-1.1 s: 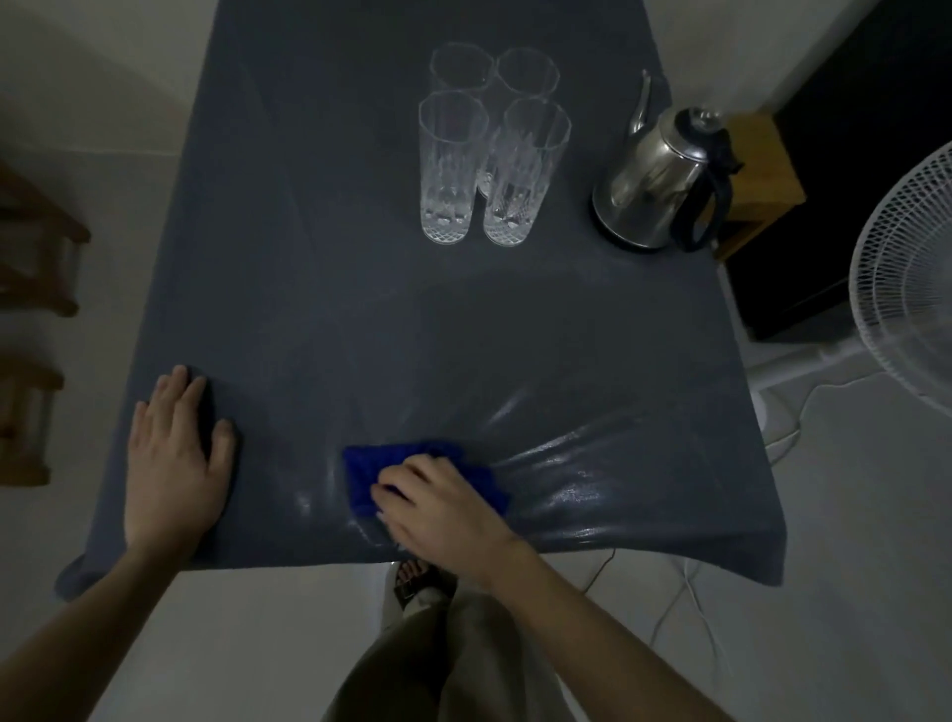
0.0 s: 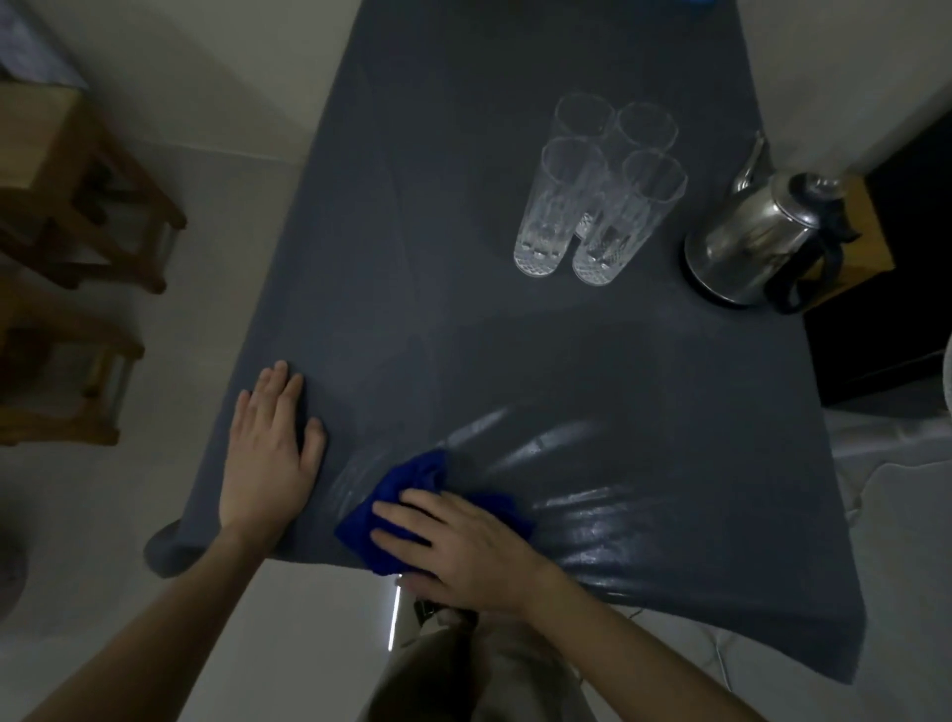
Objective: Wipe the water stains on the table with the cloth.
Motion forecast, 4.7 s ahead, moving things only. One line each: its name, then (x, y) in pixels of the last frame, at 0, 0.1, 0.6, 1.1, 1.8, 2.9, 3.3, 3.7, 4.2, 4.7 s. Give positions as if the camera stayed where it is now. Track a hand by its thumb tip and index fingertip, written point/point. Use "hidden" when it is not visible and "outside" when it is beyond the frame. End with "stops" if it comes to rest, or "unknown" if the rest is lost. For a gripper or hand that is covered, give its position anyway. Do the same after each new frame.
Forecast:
blue cloth: (416, 514) (414, 506) (516, 351) (416, 402) (752, 457) (587, 359) (710, 417) (689, 453) (798, 509) (634, 458)
left hand: (318, 415)/(296, 375) (318, 416)/(297, 375) (318, 415)/(296, 375) (319, 417)/(297, 375) (480, 416)/(461, 380) (495, 419)/(484, 379) (498, 417)/(484, 378) (494, 419)/(478, 381) (520, 452)/(513, 417) (576, 442)/(570, 404)
right hand: (402, 568)/(383, 530) (410, 568)/(387, 522) (514, 384)/(503, 358) (402, 440)/(387, 418) (721, 468)/(718, 442) (567, 388)/(553, 367) (715, 456)/(695, 418) (662, 466)/(653, 440) (782, 541)/(782, 505) (611, 488)/(599, 453)

